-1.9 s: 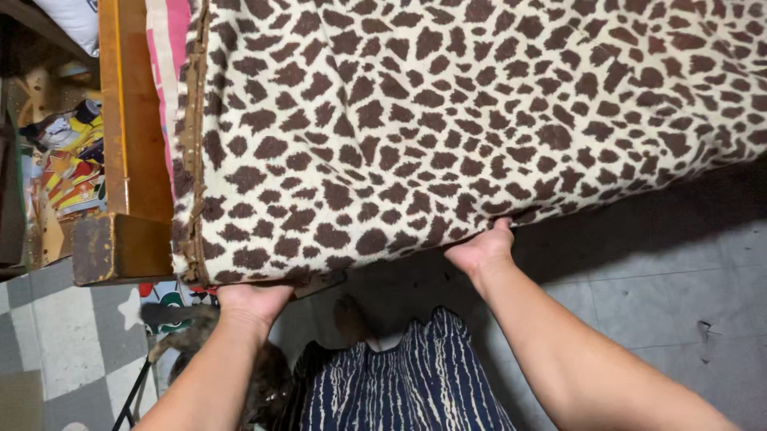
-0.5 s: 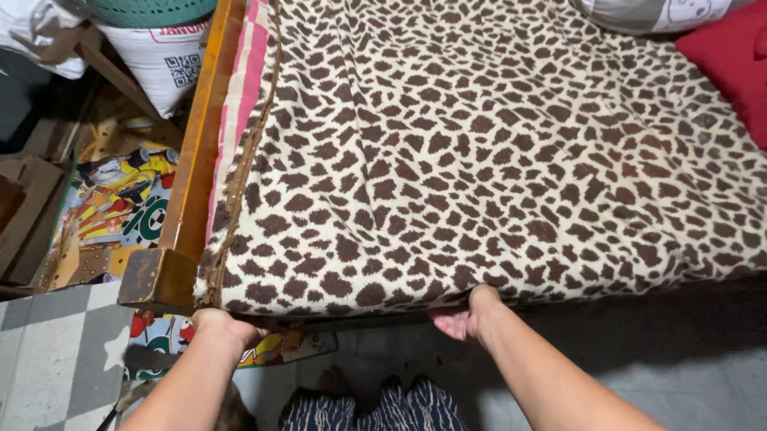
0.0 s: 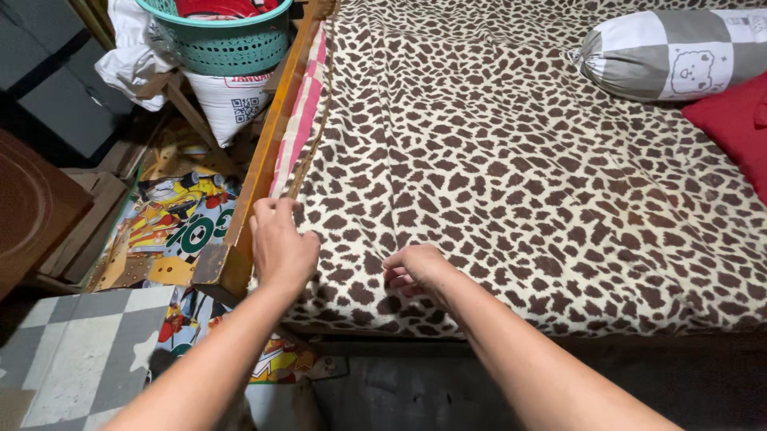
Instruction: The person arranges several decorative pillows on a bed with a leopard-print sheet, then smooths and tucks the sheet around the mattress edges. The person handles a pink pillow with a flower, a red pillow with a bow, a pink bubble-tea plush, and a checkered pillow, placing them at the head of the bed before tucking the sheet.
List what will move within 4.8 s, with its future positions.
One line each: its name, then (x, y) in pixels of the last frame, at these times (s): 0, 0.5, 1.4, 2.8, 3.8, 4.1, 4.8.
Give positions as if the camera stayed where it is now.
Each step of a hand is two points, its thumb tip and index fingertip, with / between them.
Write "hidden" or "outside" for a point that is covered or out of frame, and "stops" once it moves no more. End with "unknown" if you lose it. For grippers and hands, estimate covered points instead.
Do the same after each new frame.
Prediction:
leopard-print sheet: (503, 168) (468, 164) (444, 145) (442, 110) (413, 56) (412, 64) (412, 69)
left hand: (306, 233)/(295, 206) (289, 211)/(299, 208) (284, 235)/(280, 211) (309, 112)/(315, 115) (301, 150)/(301, 161) (295, 158)/(309, 167) (293, 161)/(312, 169)
right hand: (387, 264)/(387, 271) (296, 260)/(318, 256) (280, 270)/(295, 232) (349, 146)/(347, 156) (288, 169)/(294, 171) (305, 172)/(305, 191) (301, 198)/(306, 240)

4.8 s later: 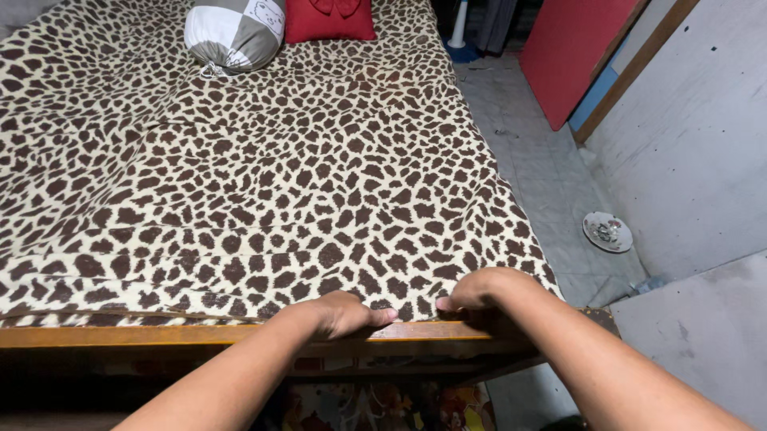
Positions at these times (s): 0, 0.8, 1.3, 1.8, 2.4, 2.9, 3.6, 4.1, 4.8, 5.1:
leopard-print sheet: (276, 162) (272, 159) (268, 152) (273, 145) (268, 151) (244, 162) (173, 156) (148, 151) (145, 154) (137, 149)
left hand: (397, 315)/(360, 321) (442, 326)/(412, 329) (452, 329)/(407, 323) (443, 323)/(394, 324) (281, 298)/(245, 298) (226, 302)/(227, 299) (100, 308)/(104, 295) (94, 291)/(99, 288) (88, 293)/(91, 295) (90, 308)/(91, 304)
right hand: (431, 310)/(462, 310) (493, 314)/(484, 309) (442, 317)/(465, 320) (455, 314)/(486, 308) (357, 306)/(391, 316) (311, 305)/(344, 307) (157, 307)/(173, 298) (170, 295)/(160, 299) (102, 294)/(186, 300) (80, 290)/(144, 307)

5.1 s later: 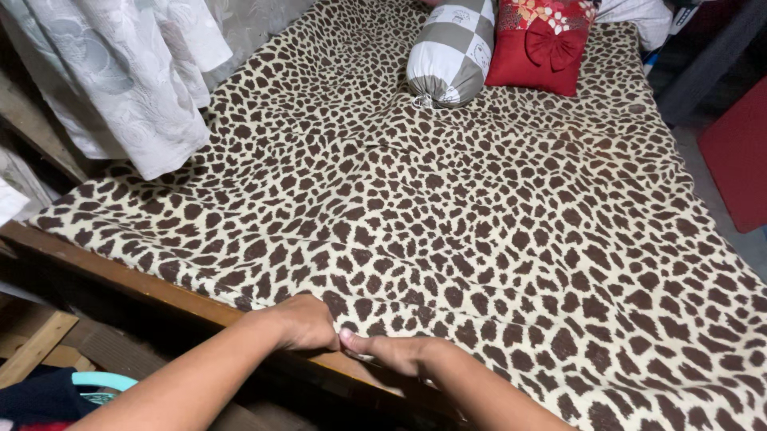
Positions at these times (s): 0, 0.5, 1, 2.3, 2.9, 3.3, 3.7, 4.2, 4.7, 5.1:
leopard-print sheet: (401, 192) (406, 187) (417, 200) (405, 187) (396, 183) (398, 187) (396, 190) (397, 179) (403, 182) (402, 185)
left hand: (338, 348)/(323, 335) (353, 336)/(340, 328) (376, 352)/(354, 351) (234, 302)/(227, 296) (291, 304)/(288, 295) (302, 316)/(299, 317) (308, 331)/(306, 309) (322, 351)/(328, 289) (312, 357)/(329, 291) (311, 355)/(352, 290)
right hand: (343, 332)/(357, 347) (361, 345)/(398, 360) (367, 334)/(374, 354) (321, 339)/(348, 354) (333, 326)/(361, 335) (367, 347)/(358, 346) (365, 361)/(370, 304) (355, 369)/(354, 278) (359, 366)/(348, 287) (364, 368)/(349, 294)

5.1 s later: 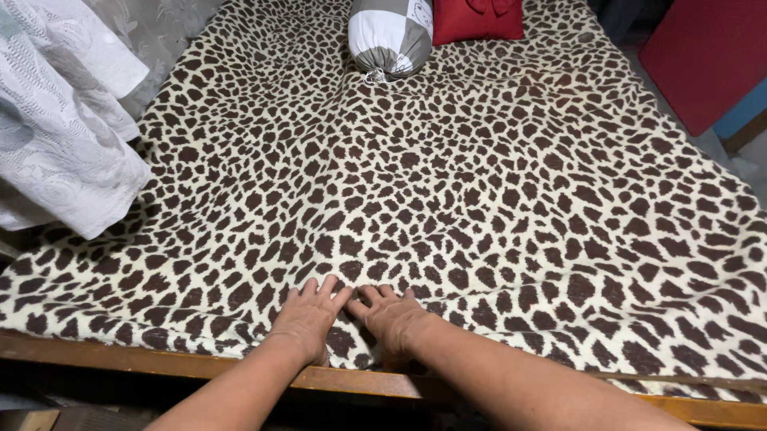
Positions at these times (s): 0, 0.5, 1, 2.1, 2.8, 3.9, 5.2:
leopard-print sheet: (378, 174) (392, 177) (414, 182) (519, 213) (556, 218) (493, 186) (386, 164)
left hand: (321, 367)/(349, 291) (337, 361)/(361, 281) (339, 382)/(362, 300) outside/(597, 410) outside (432, 359)/(411, 357) (288, 331)/(302, 325)
right hand: (378, 368)/(346, 297) (383, 369)/(360, 295) (540, 412)/(486, 313) (653, 396)/(649, 403) (718, 396)/(707, 403) (625, 380)/(641, 363) (403, 341)/(393, 316)

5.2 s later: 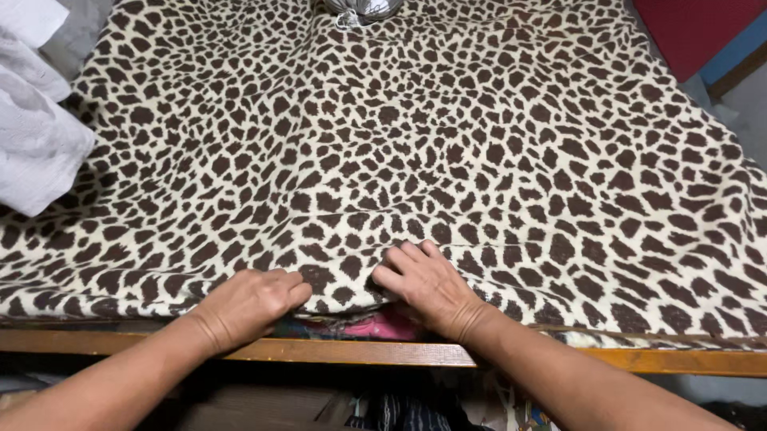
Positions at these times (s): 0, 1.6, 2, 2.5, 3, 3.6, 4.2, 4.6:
leopard-print sheet: (372, 132) (339, 121) (342, 141) (374, 142) (432, 146) (524, 164) (548, 162) (642, 161)
right hand: (398, 307)/(386, 284) (316, 319)/(294, 294) (320, 339)/(299, 285) (496, 288)/(520, 261) (559, 295)/(563, 260) (665, 328)/(645, 283) (761, 304)/outside outside

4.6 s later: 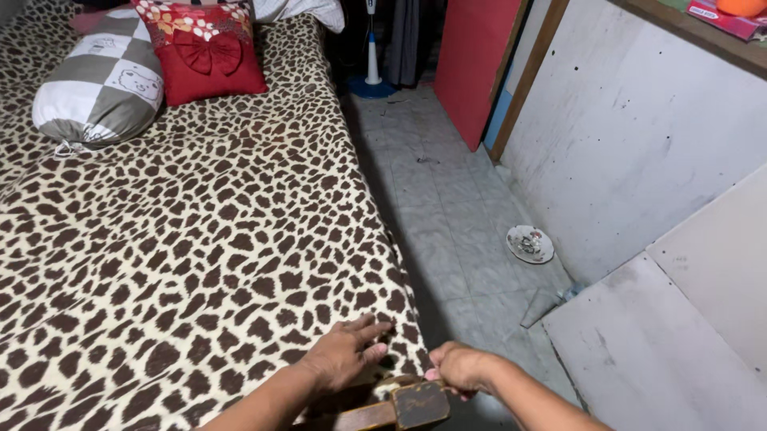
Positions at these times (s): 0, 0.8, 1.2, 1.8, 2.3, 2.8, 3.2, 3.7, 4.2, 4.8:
leopard-print sheet: (186, 239) (206, 250) (227, 228) (274, 199) (293, 197) (275, 221) (279, 217) (253, 215) (257, 205) (260, 209)
left hand: (387, 350)/(389, 329) (418, 365)/(442, 363) (435, 361)/(440, 352) (395, 296)/(383, 289) (412, 238)/(407, 244) (386, 253)/(383, 255) (370, 284)/(367, 282) (368, 295)/(356, 299) (364, 311)/(352, 318) (362, 326)/(352, 334)
right hand: (426, 369)/(434, 375) (448, 358)/(444, 384) (442, 362)/(447, 375) (474, 294)/(478, 297) (449, 219)/(442, 236) (398, 174)/(386, 204) (368, 176)/(364, 205) (361, 181)/(349, 207) (355, 165)/(338, 186) (357, 175)/(342, 195)

